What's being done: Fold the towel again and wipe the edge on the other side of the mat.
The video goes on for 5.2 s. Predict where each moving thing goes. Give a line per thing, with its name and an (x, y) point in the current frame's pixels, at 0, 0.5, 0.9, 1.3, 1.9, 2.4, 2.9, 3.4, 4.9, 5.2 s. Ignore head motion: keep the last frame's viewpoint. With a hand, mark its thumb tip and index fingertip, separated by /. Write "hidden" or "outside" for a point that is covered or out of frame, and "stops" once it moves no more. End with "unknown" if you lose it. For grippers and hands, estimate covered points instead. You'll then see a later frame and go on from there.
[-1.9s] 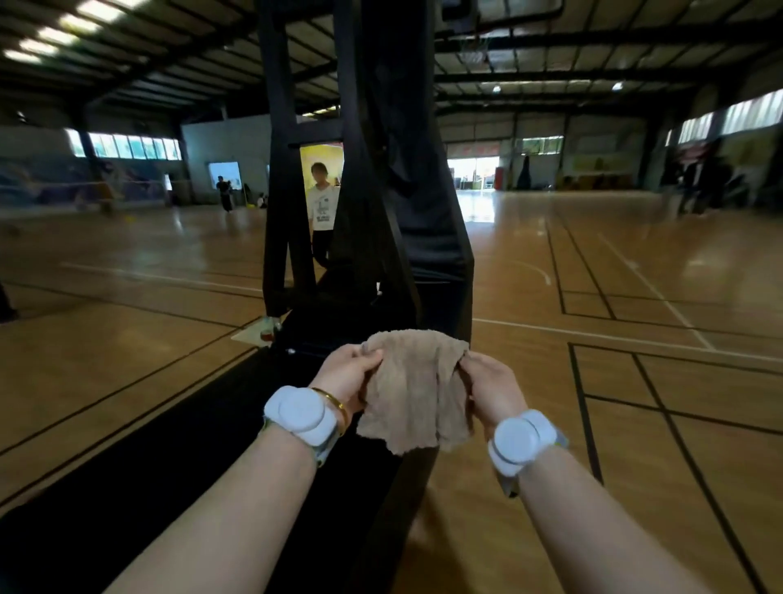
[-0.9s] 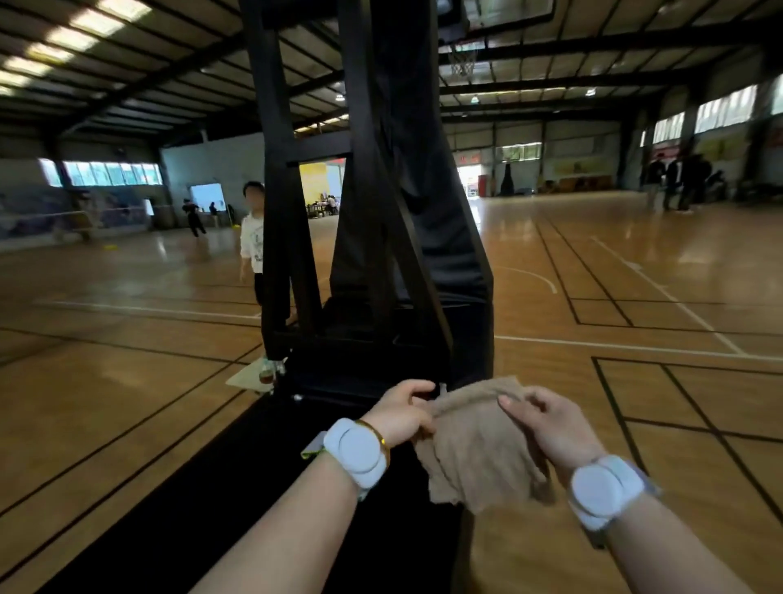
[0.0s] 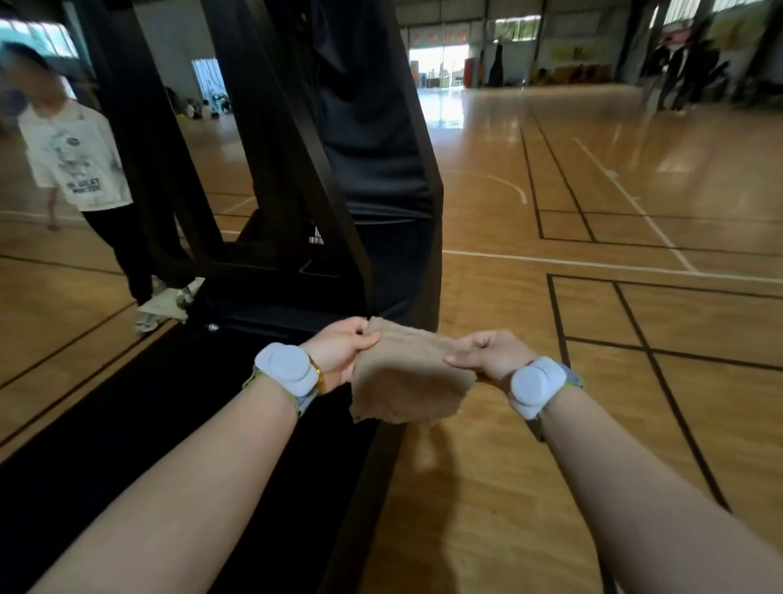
beige towel: (410, 372) (438, 344) (412, 332) (390, 347) (393, 350) (409, 361) (389, 370) (399, 363) (396, 370) (395, 375)
left hand: (378, 335)/(381, 337) (411, 312)/(419, 314) (409, 327)/(410, 337) (393, 336)/(393, 341) (393, 341)/(396, 347) (386, 354)/(384, 352) (382, 371)/(384, 369) (376, 378)/(385, 370) (373, 382)/(384, 372) (370, 380)/(383, 370)
right hand: (442, 363)/(452, 363) (466, 326)/(477, 337) (415, 318)/(423, 322) (395, 332)/(398, 338) (404, 353)/(397, 345) (402, 364)/(409, 362) (386, 370)/(385, 371) (397, 358)/(405, 357) (395, 372)/(396, 367) (394, 375)/(394, 372)

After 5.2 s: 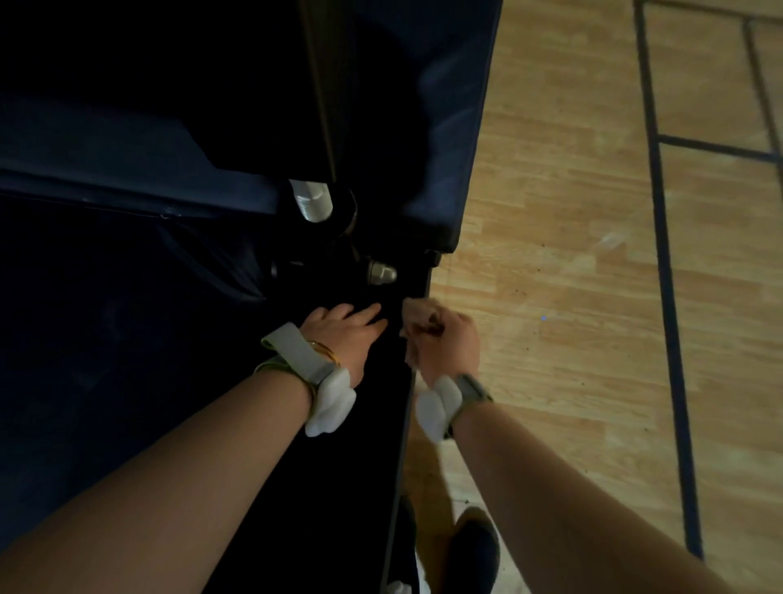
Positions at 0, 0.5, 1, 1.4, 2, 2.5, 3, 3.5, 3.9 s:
beige towel: (420, 321) (387, 307) (409, 362) (402, 415) (409, 384) (406, 422) (403, 465) (391, 537) outside
left hand: (356, 358)/(387, 313) (327, 370)/(341, 354) (350, 391)/(362, 372) (350, 447)/(359, 424) (332, 493)/(339, 466) (305, 549)/(315, 516) outside/(317, 579) outside/(328, 583) outside
right hand: (417, 322)/(413, 310) (402, 317)/(393, 288) (402, 372)/(413, 356) (390, 417)/(399, 402) (403, 398)/(405, 378) (405, 436)/(400, 417) (399, 476)/(406, 454) (388, 556)/(395, 527) outside

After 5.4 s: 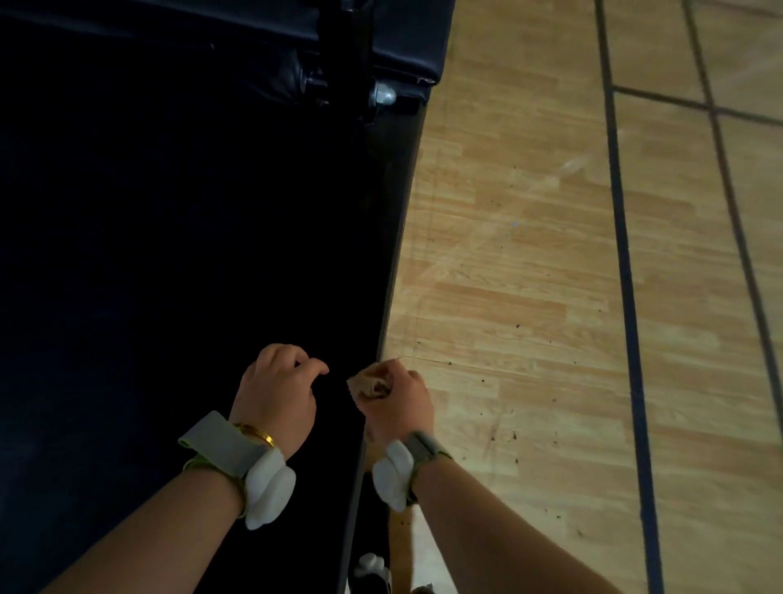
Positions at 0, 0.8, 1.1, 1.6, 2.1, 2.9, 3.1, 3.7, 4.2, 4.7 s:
beige towel: (369, 386) (371, 337) (356, 410) (357, 422) (359, 367) (360, 371) (349, 461) (348, 480) (336, 529) (347, 441)
left hand: (302, 400)/(319, 374) (309, 413)/(326, 383) (314, 406)/(329, 381) (307, 429)/(321, 402) (300, 438)/(317, 407) (298, 422)/(311, 399) (295, 425)/(308, 400) (277, 499)/(293, 463) (267, 565)/(282, 528) outside/(275, 571)
right hand: (353, 385)/(369, 375) (370, 345)/(370, 327) (348, 407)/(359, 391) (347, 414)/(359, 402) (367, 351)/(362, 351) (355, 373)/(371, 364) (337, 459)/(362, 448) (334, 476)/(354, 470) (321, 526)/(343, 515) (311, 450)/(360, 439)

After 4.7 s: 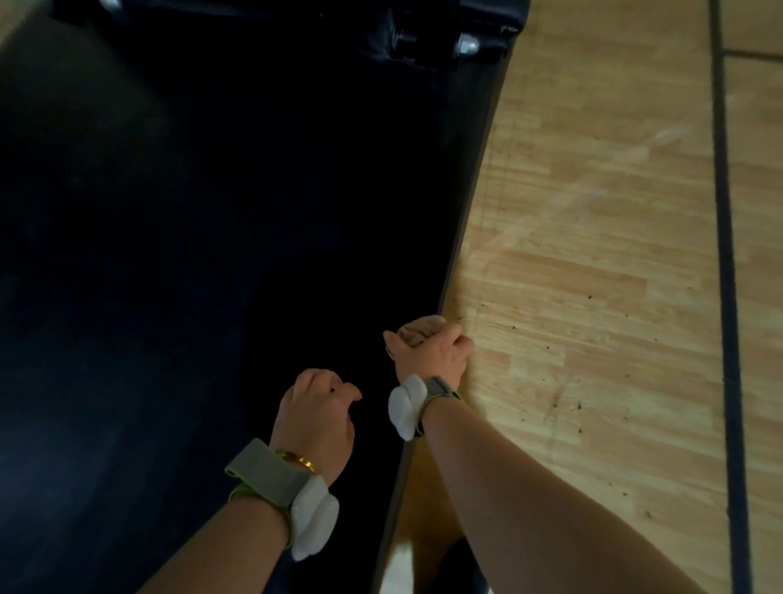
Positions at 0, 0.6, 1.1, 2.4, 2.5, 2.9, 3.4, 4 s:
beige towel: (421, 331) (416, 411) (419, 410) (382, 556) (395, 518) outside outside outside
left hand: (341, 449)/(358, 417) (314, 453)/(329, 432) (246, 500)/(264, 474) (243, 552)/(266, 530) (234, 550)/(258, 527) (230, 581)/(261, 548) outside/(203, 592) outside
right hand: (391, 333)/(433, 332) (401, 427)/(416, 412) (408, 425)/(422, 404) (367, 564)/(388, 576) (383, 519)/(402, 525) outside outside outside

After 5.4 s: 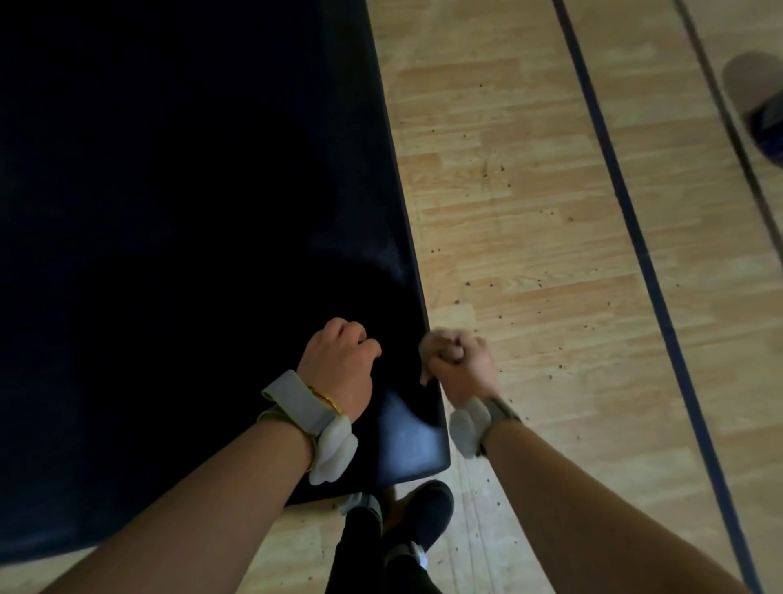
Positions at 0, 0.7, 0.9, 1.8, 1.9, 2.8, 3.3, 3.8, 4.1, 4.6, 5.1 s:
beige towel: (439, 350) (444, 352) (449, 406) (451, 414) (438, 386) (401, 486) (357, 493) (412, 472) (315, 490) (333, 491) (318, 487)
left hand: (369, 356)/(385, 336) (388, 384)/(404, 363) (397, 382)/(414, 364) (335, 421)/(362, 412) (334, 424)/(363, 415) (320, 443)/(353, 441) (307, 468)/(334, 464) (258, 480)/(288, 480) (248, 487)/(277, 486) (242, 490)/(270, 488) (217, 513)/(245, 514)
right hand: (423, 361)/(431, 336) (426, 367)/(453, 344) (442, 422)/(459, 410) (438, 415)/(457, 415) (429, 393)/(449, 386) (387, 477)/(408, 497) (334, 484)/(372, 488) (393, 464)/(422, 483) (302, 487)/(332, 486) (315, 493)/(343, 494) (311, 495)/(331, 492)

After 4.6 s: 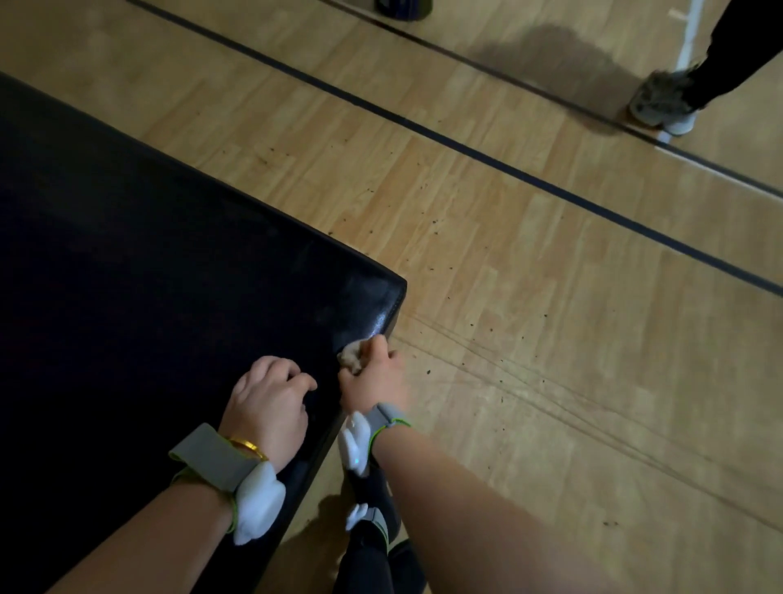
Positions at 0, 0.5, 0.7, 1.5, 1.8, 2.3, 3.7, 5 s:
beige towel: (354, 356) (344, 367) (342, 367) (359, 353) (347, 391) (330, 421) (264, 551) (300, 473)
left hand: (294, 415)/(311, 392) (296, 451)/(312, 421) (290, 459)/(307, 428) (251, 506)/(274, 476) (219, 522)/(244, 492) (237, 482)/(266, 455) (217, 581)/(237, 543) (230, 533)/(239, 487)
right hand: (344, 369)/(362, 353) (345, 376)/(355, 362) (345, 378)/(356, 361) (345, 348)/(350, 347) (334, 400)/(343, 387) (325, 426)/(340, 422) (248, 562)/(272, 540) (286, 493)/(312, 455)

